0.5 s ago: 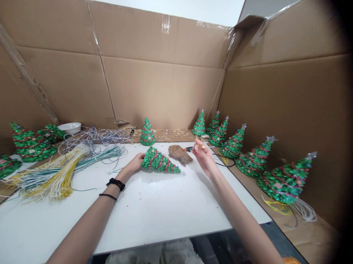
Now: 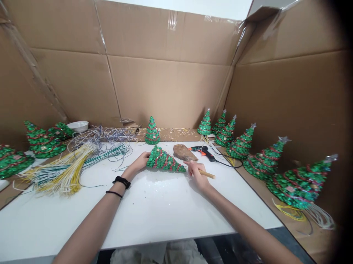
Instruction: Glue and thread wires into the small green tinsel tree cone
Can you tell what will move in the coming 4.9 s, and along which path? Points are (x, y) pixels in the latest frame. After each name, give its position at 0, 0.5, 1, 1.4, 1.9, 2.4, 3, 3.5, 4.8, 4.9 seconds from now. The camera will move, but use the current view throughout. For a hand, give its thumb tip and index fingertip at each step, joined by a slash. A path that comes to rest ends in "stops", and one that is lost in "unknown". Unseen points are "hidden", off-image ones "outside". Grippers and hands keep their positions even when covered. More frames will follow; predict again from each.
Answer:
wooden-handled awl: (202, 172) (199, 174) (198, 175) (196, 176) (196, 169) (198, 169) (195, 172) (197, 173) (193, 174) (193, 172)
right hand: (190, 160)/(193, 175) (188, 162)/(191, 177) (188, 163)/(189, 179) (187, 164)/(188, 178) (185, 159)/(189, 175) (185, 158)/(189, 174) (184, 161)/(183, 177) (185, 162)/(185, 177) (183, 162)/(183, 177) (182, 161)/(184, 176)

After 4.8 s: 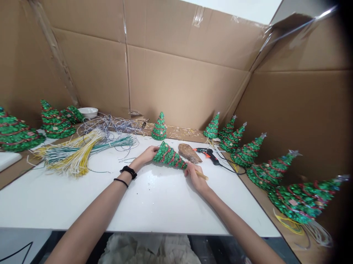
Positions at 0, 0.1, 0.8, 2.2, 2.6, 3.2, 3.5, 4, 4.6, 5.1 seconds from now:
small green tinsel tree with red garland: (169, 157) (169, 157) (169, 158) (167, 157) (168, 157) (168, 157) (168, 157) (169, 158) (167, 157) (179, 160)
wooden-handled awl: (199, 174) (198, 172) (200, 173) (197, 171) (198, 171) (197, 170) (197, 170) (201, 166) (199, 166) (196, 162)
left hand: (161, 156)/(164, 157) (161, 155)/(164, 157) (161, 155)/(164, 155) (162, 154)/(166, 153) (164, 154)/(167, 152) (162, 154)/(167, 152) (163, 154)/(167, 152) (164, 154)/(167, 153) (161, 147)/(159, 153) (176, 154)/(178, 151)
right hand: (190, 161)/(187, 176) (189, 160)/(189, 175) (190, 160)/(189, 175) (189, 159)/(189, 174) (192, 159)/(189, 167) (190, 159)/(190, 170) (190, 159)/(190, 171) (192, 159)/(191, 171) (192, 160)/(191, 170) (190, 157)/(191, 163)

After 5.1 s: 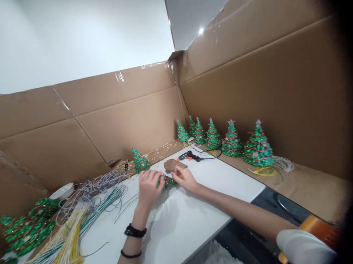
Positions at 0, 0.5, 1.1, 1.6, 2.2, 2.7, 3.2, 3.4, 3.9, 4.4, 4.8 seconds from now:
small green tinsel tree with red garland: (164, 182) (154, 183) (154, 183) (153, 183) (154, 183) (146, 157) (130, 169) (126, 177) (126, 180) (124, 178) (127, 177)
wooden-handled awl: (179, 174) (181, 177) (179, 178) (179, 177) (171, 162) (162, 147) (149, 144) (146, 148) (168, 138) (159, 153) (158, 153)
left hand: (159, 178)/(160, 175) (172, 184)/(172, 175) (173, 183)/(172, 176) (174, 184)/(173, 176) (171, 186)/(175, 176) (140, 148)/(132, 139) (128, 160)/(95, 134) (125, 166)/(91, 136) (121, 165)/(94, 140) (123, 168)/(99, 141) (124, 170)/(99, 143)
right hand: (171, 173)/(175, 177) (173, 172)/(178, 179) (172, 173)/(177, 180) (171, 174)/(174, 180) (186, 155)/(185, 160) (157, 149)/(158, 148) (140, 157)/(142, 144) (136, 163)/(140, 149) (174, 129)/(162, 128) (171, 154)/(157, 157) (173, 152)/(157, 157)

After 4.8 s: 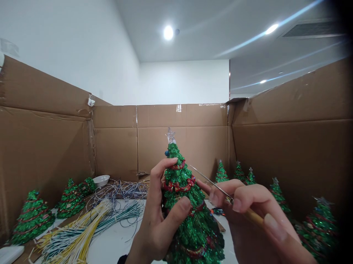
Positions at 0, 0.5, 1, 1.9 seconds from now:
wooden-handled awl: (240, 207) (239, 211) (237, 215) (236, 225)
left hand: (185, 201)/(171, 162) (186, 201)/(173, 164) (187, 203)/(174, 168) (196, 216)/(175, 179)
right hand: (267, 219)/(240, 212) (264, 223)/(234, 215) (267, 229)/(231, 220) (268, 245)/(230, 235)

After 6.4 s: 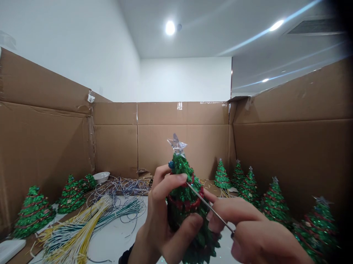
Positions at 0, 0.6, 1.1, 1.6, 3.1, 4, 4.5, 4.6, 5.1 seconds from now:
wooden-handled awl: (229, 228) (238, 222) (220, 217) (222, 211) (217, 178) (221, 182) (219, 184) stops
left hand: (201, 220)/(186, 180) (200, 208)/(179, 167) (197, 200)/(180, 165) (192, 200)/(174, 165) (191, 201)/(181, 165) (195, 204)/(187, 167) (195, 204)/(188, 168) stops
right hand: (263, 257)/(230, 259) (255, 250)/(228, 233) (240, 234)/(219, 248) (254, 230)/(221, 242) (226, 180)/(215, 180) (225, 183)/(217, 185) (222, 184)/(212, 186) (220, 186)/(210, 183) (220, 184)/(212, 186)

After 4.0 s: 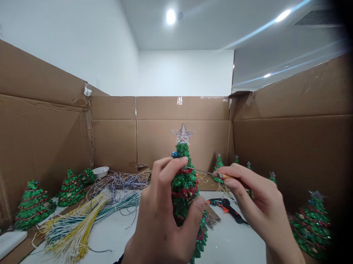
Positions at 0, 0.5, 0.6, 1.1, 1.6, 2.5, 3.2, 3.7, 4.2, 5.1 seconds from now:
small green tinsel tree with red garland: (186, 202) (187, 202) (188, 202) (189, 202) (191, 204) (190, 208) hidden hidden (145, 181) (196, 210)
wooden-handled awl: (221, 176) (219, 178) (218, 179) (218, 179) (218, 178) (221, 159) hidden hidden hidden hidden
right hand: (225, 177)/(217, 179) (222, 178)/(212, 180) (219, 180)/(209, 177) (220, 178)/(212, 180) (221, 177)/(212, 180) (220, 163)/(214, 156) (228, 157)/(224, 161) (225, 159)/(219, 161) (221, 161)/(214, 163) (210, 166)/(210, 146)

